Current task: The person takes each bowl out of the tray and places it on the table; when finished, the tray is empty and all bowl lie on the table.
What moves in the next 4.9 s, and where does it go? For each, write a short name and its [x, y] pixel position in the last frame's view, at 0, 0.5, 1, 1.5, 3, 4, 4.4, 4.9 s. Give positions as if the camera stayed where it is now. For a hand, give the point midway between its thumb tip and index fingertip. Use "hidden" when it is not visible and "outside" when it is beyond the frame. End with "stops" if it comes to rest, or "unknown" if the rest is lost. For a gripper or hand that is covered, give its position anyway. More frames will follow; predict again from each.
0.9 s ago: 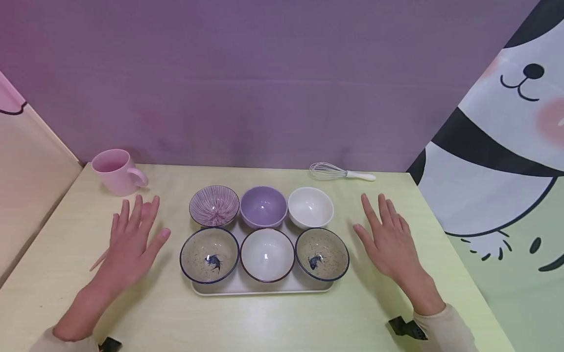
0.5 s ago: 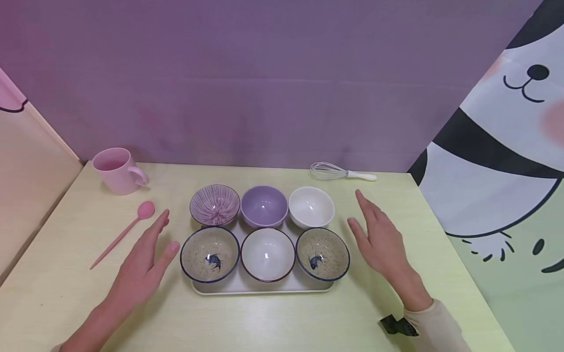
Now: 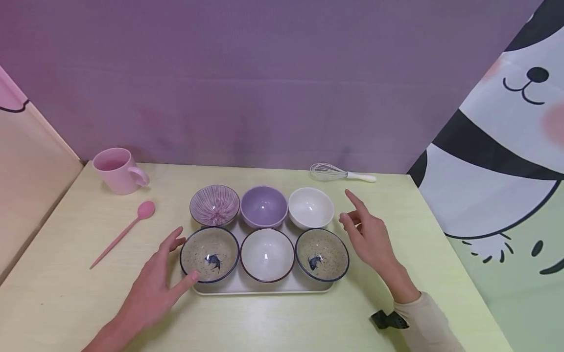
plain white bowl: [311, 209] [311, 209] [311, 209] [311, 209] [322, 203] [366, 203] [378, 201] [393, 201]
left hand: [205, 246] [214, 257] [219, 263] stops
right hand: [351, 202] [343, 201] [338, 201] [337, 201] [349, 198] [393, 199] [405, 199] [421, 203]

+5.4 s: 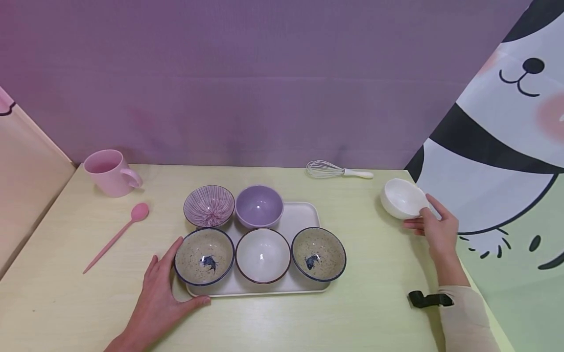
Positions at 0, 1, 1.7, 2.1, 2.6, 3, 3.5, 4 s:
plain white bowl: [405, 199] [420, 199] stops
right hand: [431, 202] [446, 204] [445, 203] [445, 202] [448, 202] [446, 203] [426, 205] [403, 210]

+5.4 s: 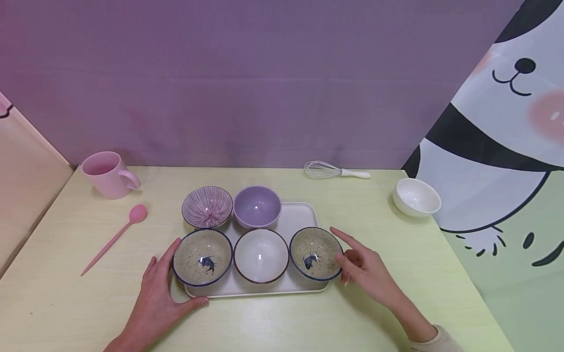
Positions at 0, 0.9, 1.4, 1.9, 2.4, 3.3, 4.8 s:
speckled beige bowl with blue rim: [316, 255] [316, 256] [317, 254] [324, 246] [337, 237] [360, 223] [376, 208]
right hand: [341, 241] [341, 243] [342, 241] [349, 236] [363, 229] [387, 220] [403, 207]

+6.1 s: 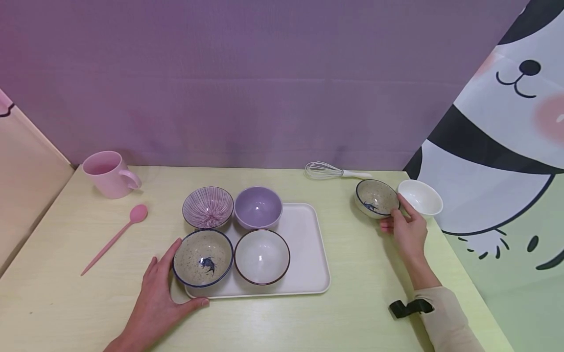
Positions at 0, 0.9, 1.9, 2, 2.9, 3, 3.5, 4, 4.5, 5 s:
right hand: [403, 199] [402, 200] [380, 208] [376, 210] [331, 227] [327, 230] [303, 242] [295, 243] stops

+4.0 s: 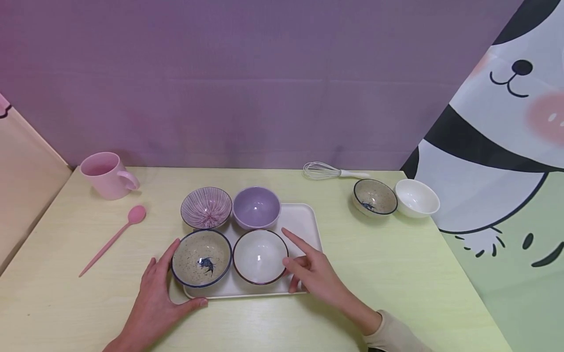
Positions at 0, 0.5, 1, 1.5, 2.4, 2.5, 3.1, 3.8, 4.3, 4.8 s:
white bowl with brown rim: [260, 258] [261, 258] [264, 259] [278, 257] [315, 238] [320, 236] [336, 225] [341, 219] [337, 213] [335, 206]
right hand: [293, 243] [290, 244] [293, 246] [307, 245] [344, 232] [347, 230] [363, 223] [368, 219] [363, 212] [361, 207]

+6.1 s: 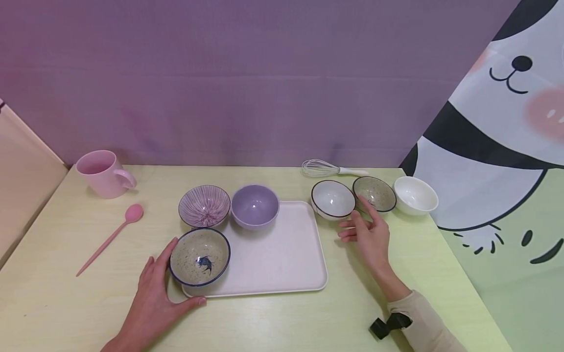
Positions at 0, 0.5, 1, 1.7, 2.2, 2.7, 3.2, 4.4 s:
right hand: [364, 203] [362, 204] [344, 210] [308, 226] [282, 240] [262, 249] [241, 245] [232, 243]

